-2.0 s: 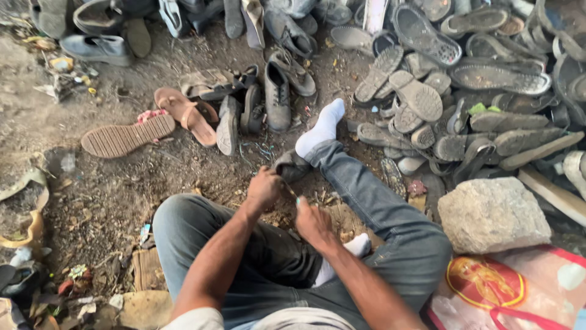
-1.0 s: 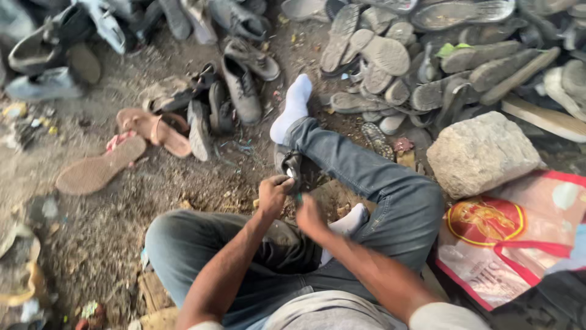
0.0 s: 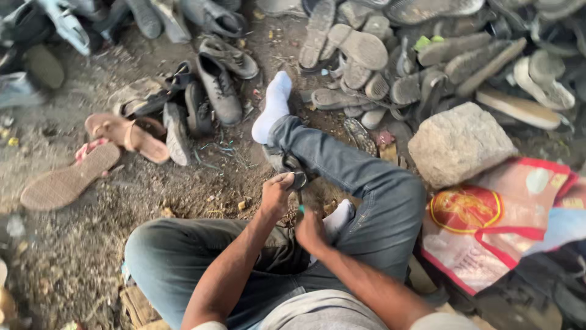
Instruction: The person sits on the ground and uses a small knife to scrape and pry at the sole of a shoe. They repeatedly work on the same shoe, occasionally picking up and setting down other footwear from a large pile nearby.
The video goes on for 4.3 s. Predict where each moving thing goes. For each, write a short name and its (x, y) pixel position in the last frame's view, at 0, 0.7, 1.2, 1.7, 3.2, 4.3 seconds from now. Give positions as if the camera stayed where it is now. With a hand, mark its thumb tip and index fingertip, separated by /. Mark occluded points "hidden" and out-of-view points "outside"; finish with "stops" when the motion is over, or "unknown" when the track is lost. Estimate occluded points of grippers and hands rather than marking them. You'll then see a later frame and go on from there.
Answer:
small knife with teal handle: (300, 204) (291, 202) (293, 192) (284, 163) (270, 195) (292, 207)
dark worn shoe upper: (287, 169) (288, 168) (295, 169) (250, 165) (244, 155) (263, 160)
flat brown shoe sole: (291, 172) (292, 172) (301, 173) (270, 160) (255, 163) (278, 176)
left hand: (291, 174)/(298, 174) (289, 171)/(295, 170) (288, 184)/(292, 175) (271, 158)/(266, 153) (240, 144)/(243, 143) (277, 168)/(275, 180)
right hand: (305, 220)/(303, 211) (288, 201)/(288, 203) (289, 191)/(292, 193) (281, 163)/(283, 162) (274, 201)/(275, 200) (289, 213)/(292, 214)

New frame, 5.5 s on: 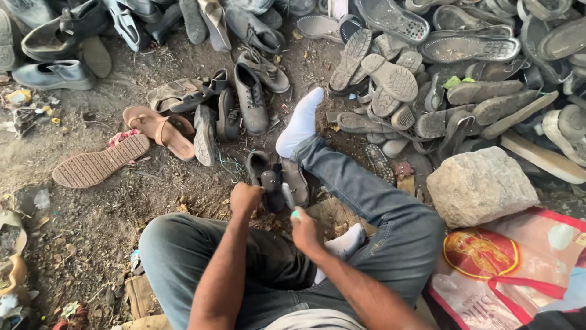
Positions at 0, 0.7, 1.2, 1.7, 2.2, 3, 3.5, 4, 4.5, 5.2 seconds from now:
small knife with teal handle: (291, 204) hidden hidden (306, 190) (311, 186) (301, 198) (295, 194) (293, 203) (289, 214) (293, 224)
dark worn shoe upper: (265, 180) (239, 182) (230, 184) (212, 176) (235, 180) hidden hidden hidden hidden hidden
flat brown shoe sole: (296, 182) (284, 180) (285, 173) (288, 180) (288, 180) (277, 172) (284, 179) stops
left hand: (260, 189)/(252, 194) (270, 166)/(267, 172) (263, 167)/(262, 171) (256, 168)/(249, 165) (239, 167)/(237, 165) (296, 200)/(291, 198) (297, 210)/(294, 203) (287, 206)/(283, 207) (276, 195)/(280, 192) (281, 202)/(285, 201)
right hand: (295, 221)/(296, 212) (280, 167)/(274, 157) (283, 189)/(278, 184) (311, 205)/(308, 196) (304, 198)/(309, 193) (297, 187)/(292, 194) (302, 201)/(303, 201) (300, 215)/(301, 217) (290, 220)/(292, 225) (290, 227)/(287, 230)

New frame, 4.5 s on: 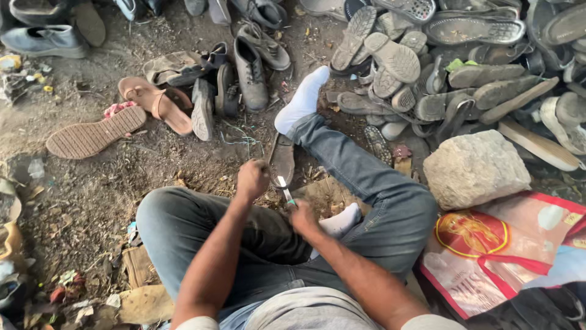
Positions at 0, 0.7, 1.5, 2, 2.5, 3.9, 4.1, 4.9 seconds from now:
small knife with teal handle: (287, 194) (290, 204) (260, 198) (306, 159) (358, 149) hidden (502, 144) (489, 143)
flat brown shoe sole: (283, 161) (285, 160) (289, 159) (290, 154) (321, 147) hidden hidden hidden
grey shoe with pale sole: (202, 110) (202, 110) (202, 110) (202, 110) (191, 106) (249, 136) (246, 136) (253, 138)
left hand: (275, 174)/(279, 172) (280, 182)/(284, 181) (278, 154)/(280, 157) (172, 126)/(158, 121) (194, 126)/(200, 128) (243, 147)/(240, 143) (241, 152)/(237, 144) (250, 148)/(249, 152)
right hand: (287, 200)/(289, 206) (288, 207)/(284, 210) (260, 201)/(258, 209) (288, 168)/(301, 164) (341, 149)/(349, 146) (473, 168)/(475, 168) (498, 160)/(502, 161) (475, 160)/(485, 157)

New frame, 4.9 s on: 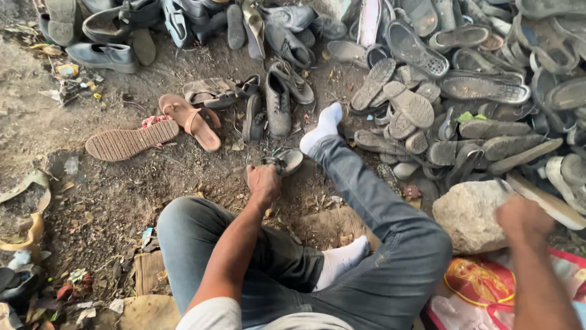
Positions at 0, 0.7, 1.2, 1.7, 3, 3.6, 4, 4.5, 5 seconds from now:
small knife with teal handle: (504, 189) (292, 181) (286, 184) (285, 184) hidden (299, 213) (294, 221) (302, 205) (308, 207)
grey shoe with pale sole: (279, 164) (282, 164) (282, 163) (284, 164) (292, 166) (293, 166) (296, 168) (304, 173) (312, 176)
left hand: (275, 174)/(273, 177) (275, 177)/(273, 174) (276, 176)/(273, 175) (277, 175)/(272, 173) (293, 182)/(283, 183) (300, 174)/(298, 175) (299, 172)/(297, 171) (304, 173)/(304, 174) (318, 200)/(321, 195)
right hand: (491, 204)/(501, 202) (299, 196)/(296, 179) (298, 200)/(293, 186) (286, 189)/(282, 185) (292, 216)/(292, 213) (304, 216)/(302, 213) (296, 218)/(294, 220) (297, 210)/(294, 211) (305, 209)/(303, 210)

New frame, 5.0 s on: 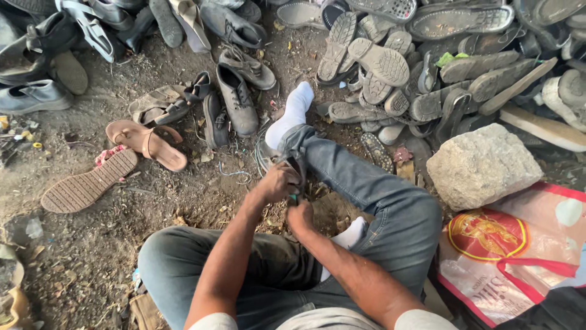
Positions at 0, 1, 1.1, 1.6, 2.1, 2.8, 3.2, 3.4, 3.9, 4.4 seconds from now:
small knife with teal handle: (294, 198) (296, 202) (298, 193) (285, 169) (291, 182) (290, 183) (292, 184) (286, 184) (286, 192) (287, 184)
grey shoe with pale sole: (286, 170) (279, 165) (264, 180) (262, 173) (262, 171) (266, 179) (263, 173) stops
left hand: (298, 192)/(300, 186) (284, 176)/(291, 178) (282, 177)/(287, 177) (277, 168)/(275, 165) (277, 170)/(273, 168) (274, 172)/(272, 171) (284, 188)/(272, 177) (276, 183)/(271, 176) stops
right hand: (290, 202)/(289, 203) (295, 204)/(293, 207) (297, 197)/(296, 199) (290, 177)/(294, 178) (294, 190)/(297, 191) (294, 190)/(297, 191) (294, 189)/(297, 188) (290, 193)/(295, 191) (289, 197)/(292, 198) (289, 188)/(291, 186)

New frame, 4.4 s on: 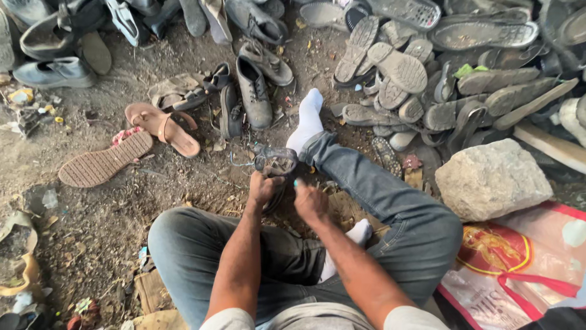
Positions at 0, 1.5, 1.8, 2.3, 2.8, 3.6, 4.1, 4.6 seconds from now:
small knife with teal handle: (296, 182) (303, 178) (303, 179) (296, 176) (298, 188) (297, 205) (300, 205) (289, 172)
grey shoe with pale sole: (275, 168) (268, 166) (269, 162) (266, 158) (264, 161) (272, 168) (271, 173) (280, 167)
left hand: (280, 179)/(280, 175) (288, 171)/(283, 172) (286, 168)/(282, 170) (284, 167)/(279, 169) (283, 166)/(275, 173) (279, 165)/(282, 166) (290, 201)/(282, 188) (291, 188)/(288, 184)
right hand: (297, 187)/(299, 185) (307, 188)/(310, 188) (306, 187)/(309, 188) (298, 184)/(301, 186) (300, 190)/(302, 191) (301, 217)/(303, 217) (302, 213)/(306, 211) (298, 180)/(301, 181)

